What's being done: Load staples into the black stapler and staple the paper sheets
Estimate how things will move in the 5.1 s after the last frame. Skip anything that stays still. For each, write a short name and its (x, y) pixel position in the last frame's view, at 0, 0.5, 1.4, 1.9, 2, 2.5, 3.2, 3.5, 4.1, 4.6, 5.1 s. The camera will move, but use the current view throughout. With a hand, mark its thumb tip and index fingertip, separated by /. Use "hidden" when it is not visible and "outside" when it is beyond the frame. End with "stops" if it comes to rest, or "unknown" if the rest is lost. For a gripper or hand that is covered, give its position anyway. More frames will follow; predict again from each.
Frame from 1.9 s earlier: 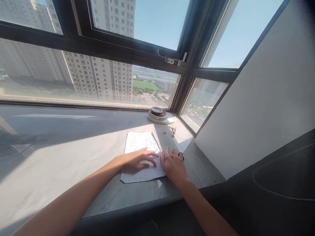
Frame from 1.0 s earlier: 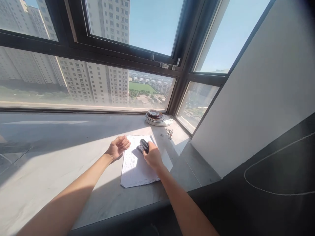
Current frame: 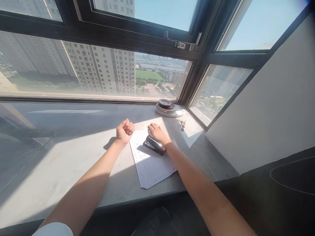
black stapler: (155, 146) (155, 146) (172, 156) (167, 151) (164, 149) (149, 138) (166, 151) (159, 150) (123, 169) (128, 164) (128, 173)
short staple strip: (174, 126) (174, 126) hidden hidden hidden (142, 132) hidden hidden hidden hidden hidden
left hand: (129, 120)/(122, 129) (120, 119)/(114, 129) (136, 134)/(141, 134) (145, 130)/(144, 132) (147, 130)/(145, 133) (142, 123)/(145, 131) (135, 129)/(135, 132) (127, 125)/(130, 129) (89, 170)/(91, 175) (91, 176)/(90, 184) (93, 178)/(92, 186)
right hand: (150, 131)/(148, 128) (146, 138)/(144, 132) (168, 155)/(164, 146) (162, 155)/(161, 145) (163, 150)/(161, 145) (158, 138)/(152, 139) (163, 148)/(165, 145) (151, 147)/(152, 146) (128, 163)/(128, 163) (128, 166)/(126, 156) (128, 169)/(128, 156)

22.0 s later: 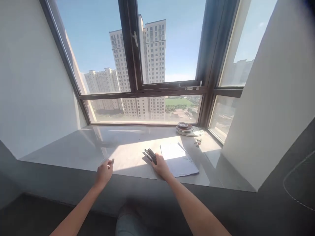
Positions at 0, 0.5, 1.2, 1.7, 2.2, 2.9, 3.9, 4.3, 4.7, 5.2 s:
black stapler: (151, 156) (150, 154) (166, 152) (170, 160) (175, 160) stops
silver staple strip: (112, 161) (121, 157) (131, 152) (142, 155) (160, 157) (164, 158) (163, 155) hidden hidden hidden
right hand: (154, 162)/(154, 158) (152, 160)/(153, 156) (164, 154)/(166, 154) (171, 164)/(173, 163) (175, 161)/(176, 157) (177, 161)/(179, 161) stops

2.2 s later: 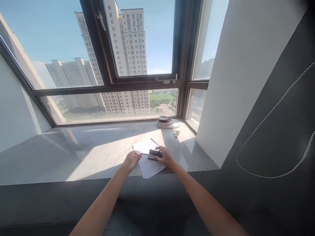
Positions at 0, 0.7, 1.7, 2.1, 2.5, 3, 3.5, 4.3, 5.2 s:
left hand: (140, 151)/(139, 152) (143, 155)/(142, 155) (144, 150)/(145, 149) (147, 154)/(148, 154) (147, 155)/(148, 153) (148, 162)/(151, 150) (114, 155)/(112, 152) (144, 158)/(144, 158) (129, 142)/(129, 142)
right hand: (154, 156)/(155, 151) (156, 155)/(158, 155) (156, 154)/(159, 156) (157, 154)/(160, 156) (157, 155)/(159, 156) (157, 155)/(159, 156) (160, 158)/(156, 153) (150, 155)/(149, 150) (152, 138)/(153, 141)

